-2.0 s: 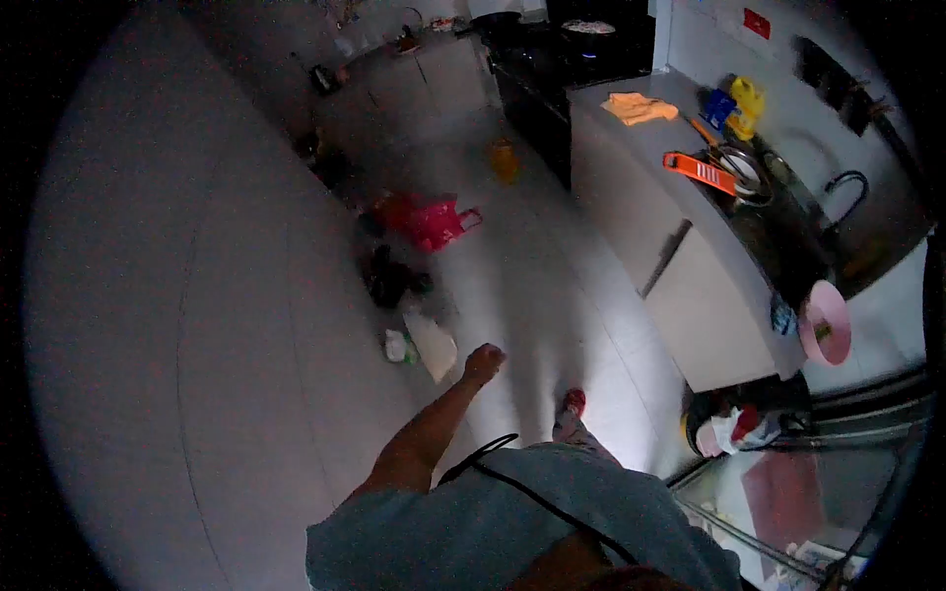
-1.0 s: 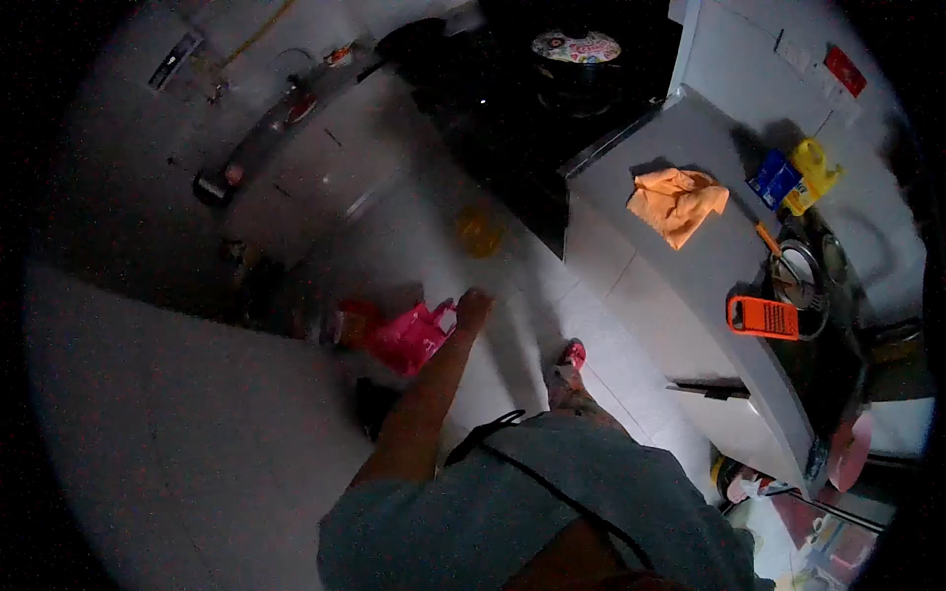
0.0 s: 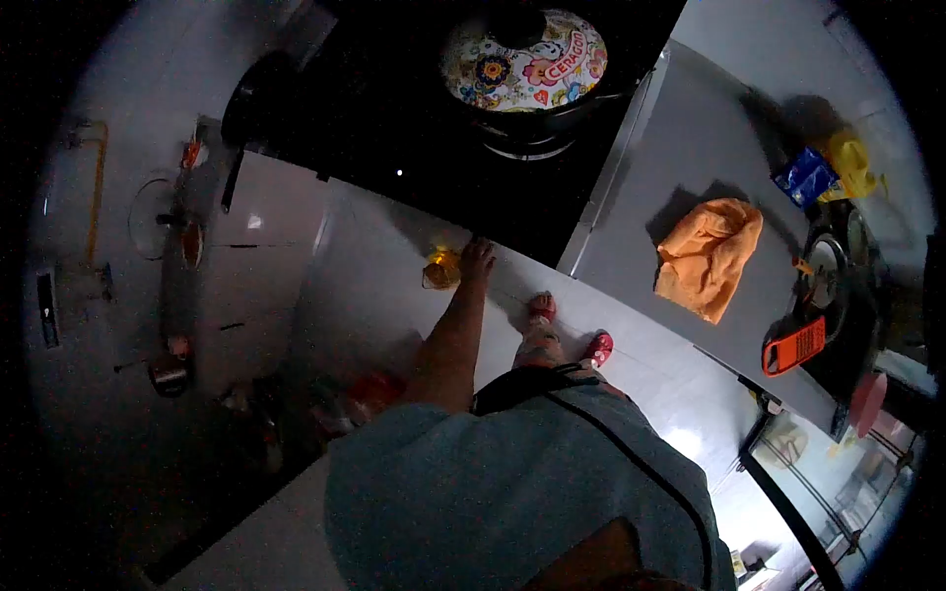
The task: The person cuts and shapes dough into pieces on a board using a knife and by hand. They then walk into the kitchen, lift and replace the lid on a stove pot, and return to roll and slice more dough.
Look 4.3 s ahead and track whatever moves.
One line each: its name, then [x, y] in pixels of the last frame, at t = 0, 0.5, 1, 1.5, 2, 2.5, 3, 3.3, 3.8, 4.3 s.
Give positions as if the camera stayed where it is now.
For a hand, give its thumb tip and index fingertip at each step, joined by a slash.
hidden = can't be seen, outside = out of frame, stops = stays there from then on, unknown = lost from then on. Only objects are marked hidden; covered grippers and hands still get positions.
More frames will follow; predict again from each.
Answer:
colorful patterned pot lid: [523, 59] [523, 59] [530, 57] [524, 59] [515, 28] [519, 28] [521, 58] [528, 61] stops
left hand: [474, 240]/[477, 235] [458, 261]/[450, 267] [534, 42]/[501, 2] [526, 43]/[501, 9] outside outside [528, 34]/[490, 9] [535, 40]/[497, 14] [529, 18]/outside [567, 339]/[561, 329]
right hand: [685, 449]/[682, 450] [666, 439]/[662, 439] [650, 442]/[647, 441] [635, 450]/[632, 448] [618, 458]/[616, 456] [612, 465]/[611, 462] [610, 471]/[609, 467] [605, 476]/[605, 472] [598, 492]/[595, 488] [597, 536]/[594, 534]

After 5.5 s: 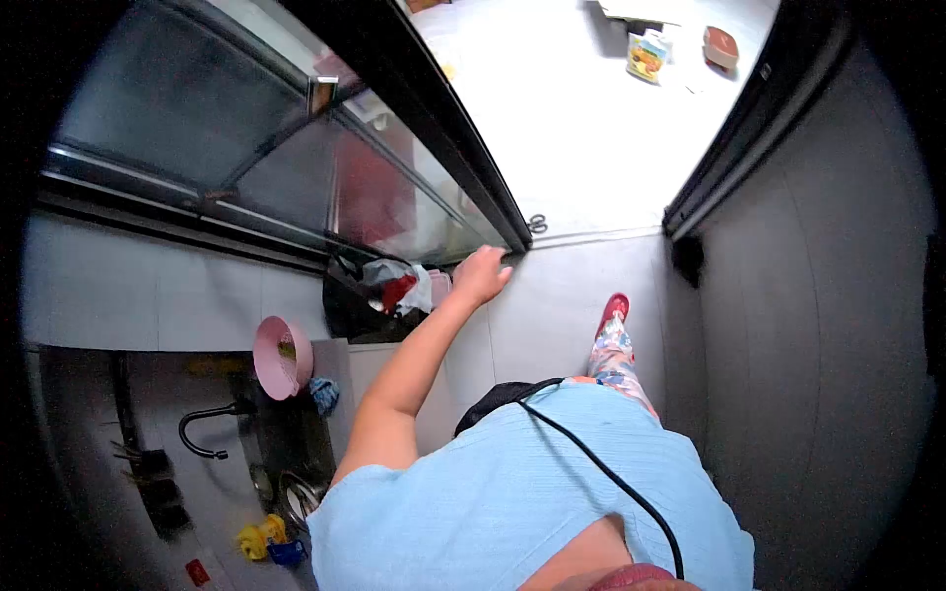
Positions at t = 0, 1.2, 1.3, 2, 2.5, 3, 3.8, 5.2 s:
black-framed sliding glass door: [340, 148] [357, 92] [356, 90] [371, 73] [394, 24] [424, 2] outside outside
left hand: [508, 270]/[501, 253] [477, 72]/[452, 69] [473, 73]/[450, 72] [513, 94]/[514, 105] [465, 63]/[461, 64] [456, 74]/[456, 81] [575, 100]/[566, 108] [598, 69]/[598, 73]
right hand: [680, 446]/[677, 451] [653, 78]/[654, 83] [646, 67]/[647, 73] [673, 49]/[675, 56] [659, 34]/[659, 39] [682, 47]/[683, 53] [723, 63]/[723, 69] [731, 42]/[731, 47]

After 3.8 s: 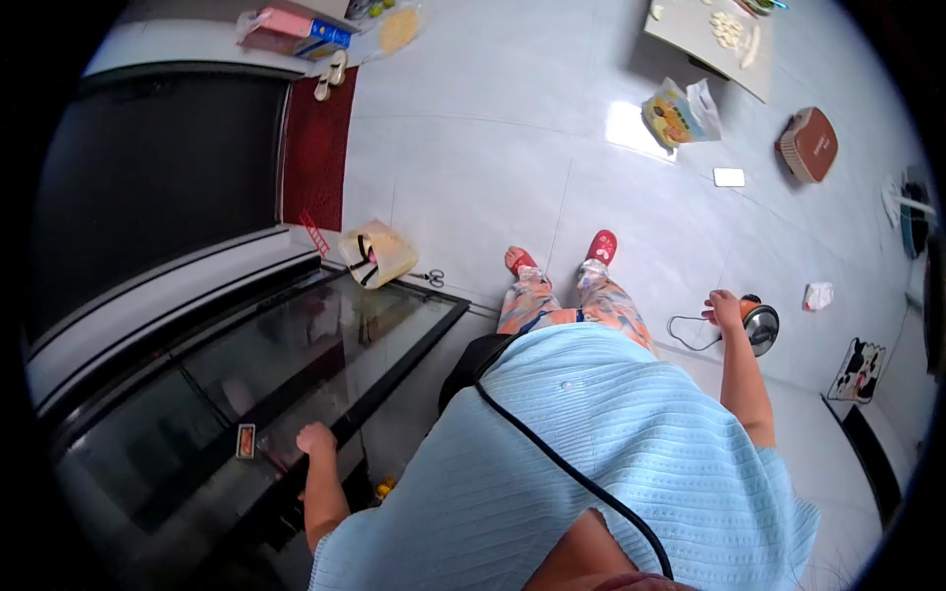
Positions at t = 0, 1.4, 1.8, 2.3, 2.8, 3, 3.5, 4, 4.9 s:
black-framed sliding glass door: [281, 414] [579, 271] stops
pile of small dough pieces: [726, 30] [726, 30] [726, 30] [726, 30] [726, 30] [726, 30] [726, 30] [726, 30] [704, 10]
left hand: [323, 437]/[320, 434] [420, 316]/[414, 324] [517, 135]/[513, 148] [689, 153]/[683, 160] [742, 117]/[739, 125] [753, 91]/[750, 99] [775, 50]/[770, 54] [788, 38]/[778, 35] [717, 15]/[705, 4]
right hand: [709, 293]/[707, 292] [763, 273]/[758, 273] [779, 302]/[773, 304] [854, 303]/[848, 304] [874, 229]/[871, 230] [884, 192]/[881, 195] [870, 79]/[868, 81] [800, 17]/[794, 15] [710, 6]/outside

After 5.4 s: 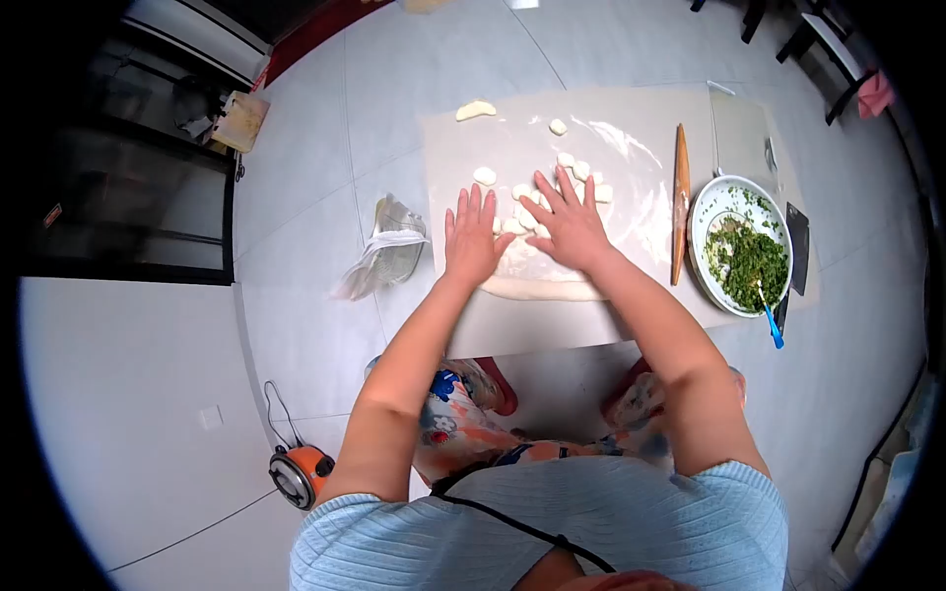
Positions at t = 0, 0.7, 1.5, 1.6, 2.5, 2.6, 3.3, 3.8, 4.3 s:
cleaver with dark handle: [797, 259] [797, 259] [807, 261] [831, 254] [644, 261] [642, 262] [630, 257] [643, 253] [627, 267]
pile of small dough pieces: [544, 204] [559, 177] [568, 174] stops
left hand: [512, 238]/[499, 198] [586, 228]/[598, 204] [615, 271]/[610, 249] [616, 272]/[613, 249] [621, 264]/[612, 249] [620, 266]/[611, 252] [618, 268]/[612, 253] [610, 270]/[604, 253] [604, 265]/[598, 254]
right hand: [536, 237]/[531, 193] [818, 257]/[831, 242] [796, 295]/[804, 289] [811, 297]/[819, 292] [671, 312]/[679, 310] [670, 312]/[677, 310] [664, 313]/[667, 308] [671, 307]/[677, 305] [663, 324]/[664, 319]

